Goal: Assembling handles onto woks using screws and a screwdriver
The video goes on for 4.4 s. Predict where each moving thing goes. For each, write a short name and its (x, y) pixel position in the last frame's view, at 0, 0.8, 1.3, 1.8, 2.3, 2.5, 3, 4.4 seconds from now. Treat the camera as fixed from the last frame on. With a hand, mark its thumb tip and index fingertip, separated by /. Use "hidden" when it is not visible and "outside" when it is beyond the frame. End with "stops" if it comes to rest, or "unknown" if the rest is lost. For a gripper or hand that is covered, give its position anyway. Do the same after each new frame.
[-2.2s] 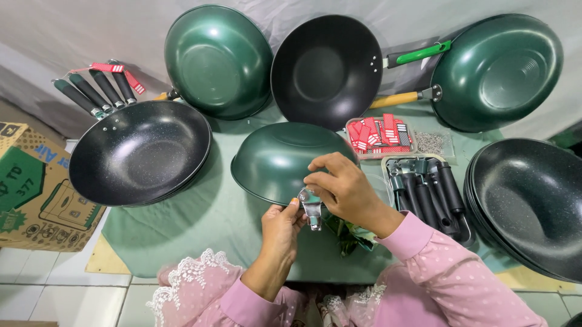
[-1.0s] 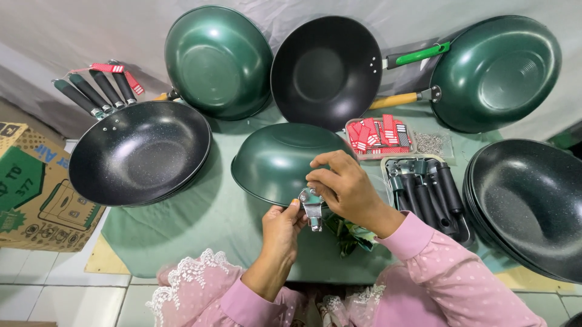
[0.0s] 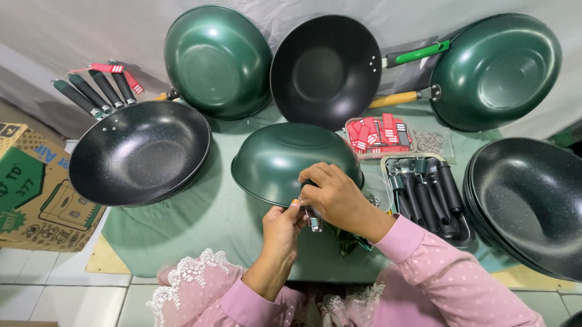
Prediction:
right hand: (294, 197)/(308, 195) (300, 194)/(300, 198) (294, 198)/(303, 198) (307, 181)/(311, 178) (297, 194)/(302, 200) (296, 196)/(303, 199) (292, 200)/(307, 195) (292, 199)/(304, 195)

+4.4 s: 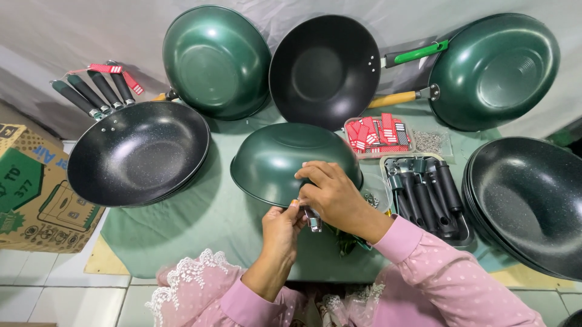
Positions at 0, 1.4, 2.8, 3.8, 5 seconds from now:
green wok with black interior: (290, 162) (291, 162) (291, 162) (302, 124) (280, 177)
metal handle bracket: (312, 217) (313, 219) (312, 222) (334, 149) (356, 168)
left hand: (294, 202)/(295, 203) (294, 203)/(295, 204) (295, 204)/(295, 203) (327, 140)/(322, 139) (342, 169)/(335, 166)
right hand: (291, 199)/(302, 195) (292, 200)/(304, 195) (296, 195)/(306, 194) (372, 161)/(363, 123) (335, 196)/(340, 187)

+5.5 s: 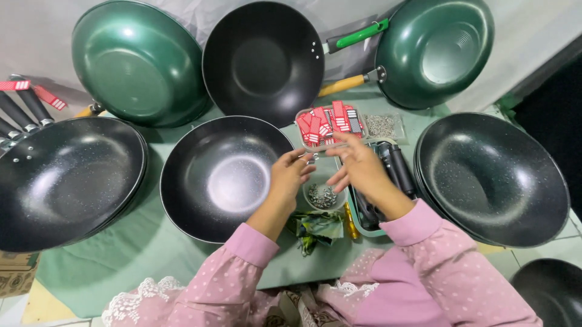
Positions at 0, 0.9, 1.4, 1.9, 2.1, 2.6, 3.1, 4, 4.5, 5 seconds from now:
green wok with black interior: (230, 179) (230, 179) (230, 179) (230, 179) (230, 179) (230, 179) (230, 179) (222, 190) (219, 199) (220, 199)
yellow-handled screwdriver: (351, 221) (351, 221) (353, 216) (352, 216) (347, 221) (311, 267) (244, 165) (244, 176) stops
small metal wrench: (323, 148) hidden hidden hidden hidden hidden (312, 151) (294, 158) (290, 161) (289, 159)
left hand: (306, 159)/(302, 150) (345, 212)/(343, 212) (344, 213)/(347, 211) (346, 217)/(343, 214) (346, 217)/(351, 226) (325, 243)/(333, 254) (237, 186)/(237, 177) (230, 191)/(233, 177) stops
right hand: (347, 154)/(337, 133) (357, 233)/(355, 224) (356, 250)/(356, 239) (356, 249)/(355, 241) (349, 253)/(347, 245) (343, 277)/(323, 275) (309, 159)/(305, 146) (286, 167)/(281, 159) (281, 165)/(280, 161) (282, 165)/(279, 158)

